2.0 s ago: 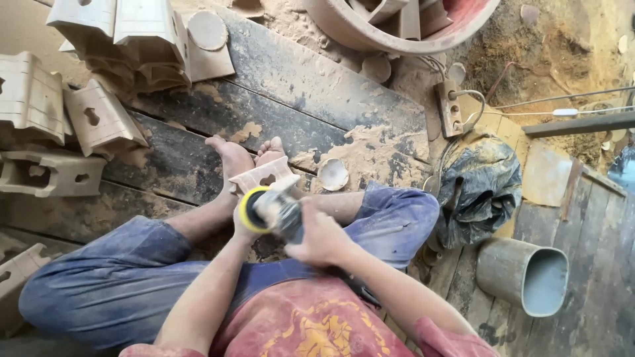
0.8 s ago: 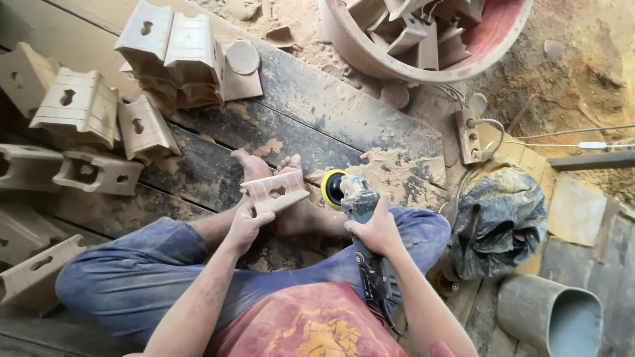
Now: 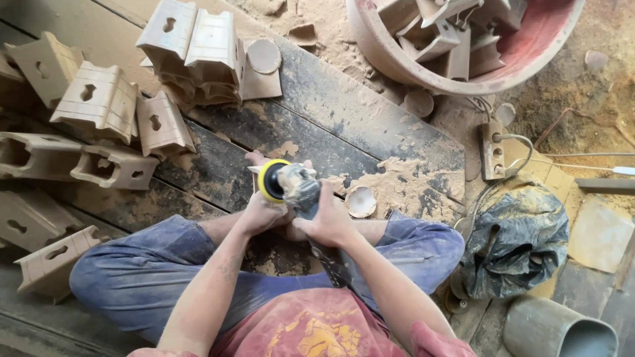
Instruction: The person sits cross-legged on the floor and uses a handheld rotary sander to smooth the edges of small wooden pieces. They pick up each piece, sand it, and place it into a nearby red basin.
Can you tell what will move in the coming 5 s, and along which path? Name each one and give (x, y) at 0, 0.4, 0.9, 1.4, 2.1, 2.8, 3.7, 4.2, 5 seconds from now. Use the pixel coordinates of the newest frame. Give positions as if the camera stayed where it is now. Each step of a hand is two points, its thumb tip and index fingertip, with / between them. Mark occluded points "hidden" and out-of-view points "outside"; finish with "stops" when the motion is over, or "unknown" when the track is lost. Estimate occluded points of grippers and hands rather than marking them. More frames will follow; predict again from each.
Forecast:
rotary sander with yellow disc: (304, 195) (348, 188) (328, 202) (314, 220) (349, 204) (380, 220) (416, 233) (416, 227) (395, 215)
hollow wooden piece with keyhole: (278, 178) (284, 189) (279, 188) (284, 190) (289, 197) (289, 198) (393, 76) (527, 27) (527, 27)
hollow wooden piece with keyhole: (214, 46) (214, 46) (214, 46) (214, 46) (214, 46) (214, 46) (214, 46) (214, 46) (273, 139)
left hand: (290, 208)/(288, 198) (292, 213)/(289, 203) (297, 213)/(284, 211) (298, 218)/(287, 215) (299, 220)/(289, 218) (302, 223)/(282, 206) (398, 98)/(406, 73) (383, 104)/(377, 65) (256, 132)/(255, 136)
right hand: (292, 221)/(315, 187) (334, 208)/(359, 187) (321, 230)/(344, 200) (306, 248)/(327, 217) (336, 226)/(362, 202) (363, 238)/(394, 217) (400, 243)/(428, 231) (398, 240)/(423, 228) (379, 231)/(404, 209)

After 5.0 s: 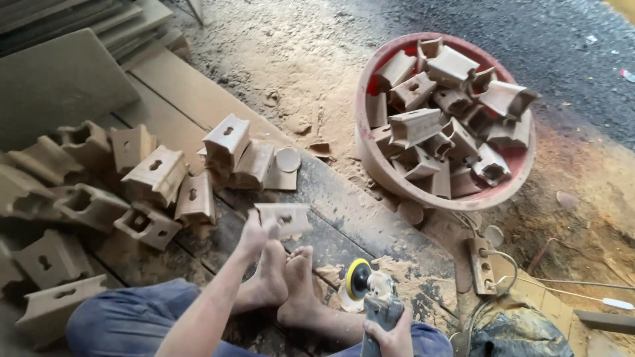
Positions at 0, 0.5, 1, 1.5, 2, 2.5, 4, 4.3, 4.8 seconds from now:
rotary sander with yellow disc: (382, 307) (347, 293) (299, 275) (340, 279) (334, 284) (313, 293) (360, 306) (355, 295) (293, 273)
hollow wooden piece with keyhole: (282, 219) (285, 269) (270, 259) (284, 266) (281, 271) (281, 267) (285, 280) (289, 266) (284, 257)
left hand: (269, 213)/(267, 217) (280, 292)/(283, 258) (285, 292)/(288, 277) (288, 294)/(284, 281) (288, 298)/(284, 292) (288, 302)/(281, 298) (276, 289)/(276, 279) (297, 285)/(275, 258) (283, 292)/(286, 264)
right hand: (365, 322)/(392, 304) (332, 312)/(357, 294) (286, 299)/(311, 270) (327, 297)/(351, 280) (319, 307)/(347, 286) (300, 323)/(327, 296) (343, 323)/(372, 310) (338, 314)/(367, 297) (279, 297)/(304, 267)

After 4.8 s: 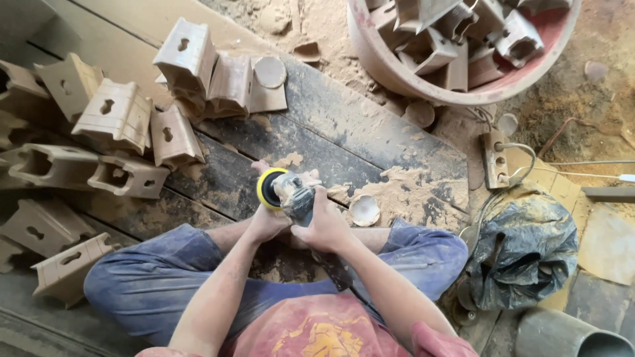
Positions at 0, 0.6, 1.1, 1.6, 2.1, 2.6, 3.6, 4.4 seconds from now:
rotary sander with yellow disc: (300, 202) (309, 215) (346, 213) (359, 210) (359, 210) (366, 216) (346, 207) (308, 238)
hollow wooden piece with keyhole: (288, 188) (293, 191) (291, 201) (297, 204) (295, 204) (291, 196) (290, 194) (296, 198)
left hand: (293, 219)/(291, 192) (300, 221)/(294, 212) (302, 222)/(295, 215) (305, 226)/(298, 222) (304, 225)/(293, 223) (298, 217)/(277, 191) (300, 220)/(294, 209) (307, 221)/(296, 219)
right hand: (290, 229)/(311, 194) (297, 244)/(320, 211) (334, 240)/(362, 210) (345, 233)/(373, 212) (349, 233)/(374, 210) (352, 237)/(379, 213) (333, 230)/(360, 206) (305, 266)/(322, 231)

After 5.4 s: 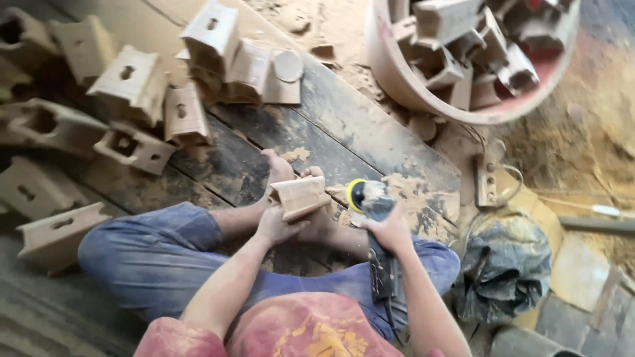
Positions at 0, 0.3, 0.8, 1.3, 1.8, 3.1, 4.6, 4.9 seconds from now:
rotary sander with yellow disc: (377, 204) (384, 211) (340, 201) (347, 194) (313, 208) (351, 211) (417, 247) (407, 242)
hollow wooden piece with keyhole: (300, 196) (295, 191) (289, 188) (291, 188) (285, 190) (296, 202) hidden (487, 87)
left hand: (313, 222)/(297, 207) (299, 212)/(292, 194) (296, 212)/(285, 187) (301, 207)/(291, 190) (296, 221)/(287, 211) (303, 219)/(293, 218) (456, 112)/(467, 68) (308, 97)/(281, 73)
right hand: (361, 220)/(392, 204) (368, 226)/(398, 211) (327, 224)/(352, 196) (333, 215)/(359, 193) (303, 234)/(326, 205) (335, 235)/(361, 213) (398, 260)/(431, 249) (390, 257)/(418, 242)

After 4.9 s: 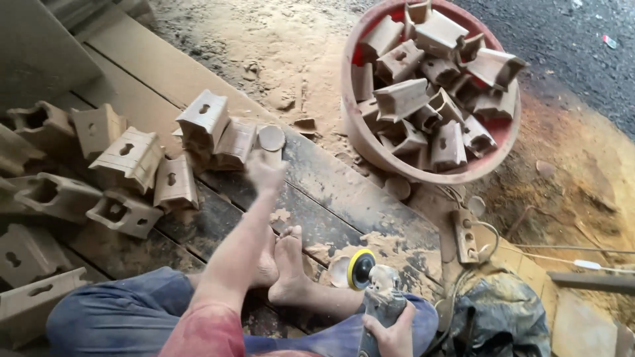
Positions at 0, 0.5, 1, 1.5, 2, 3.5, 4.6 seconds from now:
rotary sander with yellow disc: (384, 300) (382, 291) (379, 281) (338, 258) (316, 251) (295, 277) (319, 269)
hollow wooden piece with keyhole: (203, 118) (204, 100) (235, 162) (269, 244) (267, 247) (271, 250) (274, 257)
left hand: (286, 162)/(261, 142) (219, 116)/(188, 123) (237, 171)/(227, 164) (278, 260)/(267, 234) (277, 272)/(272, 254) (278, 280)/(269, 279) (281, 280)/(275, 278)

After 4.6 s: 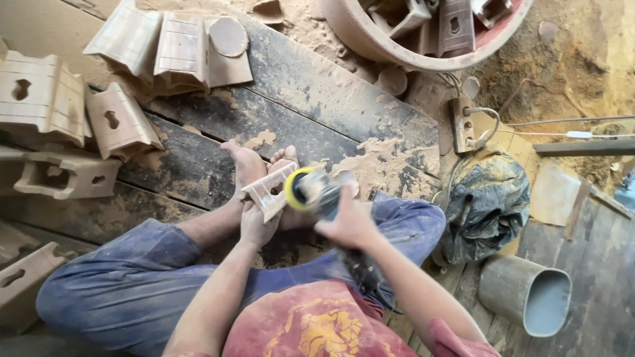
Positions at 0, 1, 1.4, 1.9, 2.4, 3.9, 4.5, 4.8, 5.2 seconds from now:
rotary sander with yellow disc: (325, 196) (355, 196) (298, 189) (336, 173) (305, 205) (350, 189) (344, 193) (314, 185) (305, 186)
hollow wooden piece with keyhole: (272, 190) (274, 185) (250, 177) (267, 179) (264, 181) (273, 192) (264, 179) (258, 178) (255, 180)
left hand: (282, 208)/(275, 207) (286, 203)/(258, 182) (277, 204)/(265, 188) (278, 204)/(271, 194) (279, 206)/(267, 210) (293, 215)/(276, 199) (271, 198)/(257, 182) (277, 201)/(261, 184) (273, 205)/(268, 190)
right hand: (315, 232)/(335, 200) (341, 217)/(368, 193) (291, 219)/(310, 181) (323, 199)/(346, 175) (300, 233)/(319, 197) (338, 209)/(362, 184) (335, 220)/(358, 192) (307, 215)/(326, 177) (297, 211)/(318, 178)

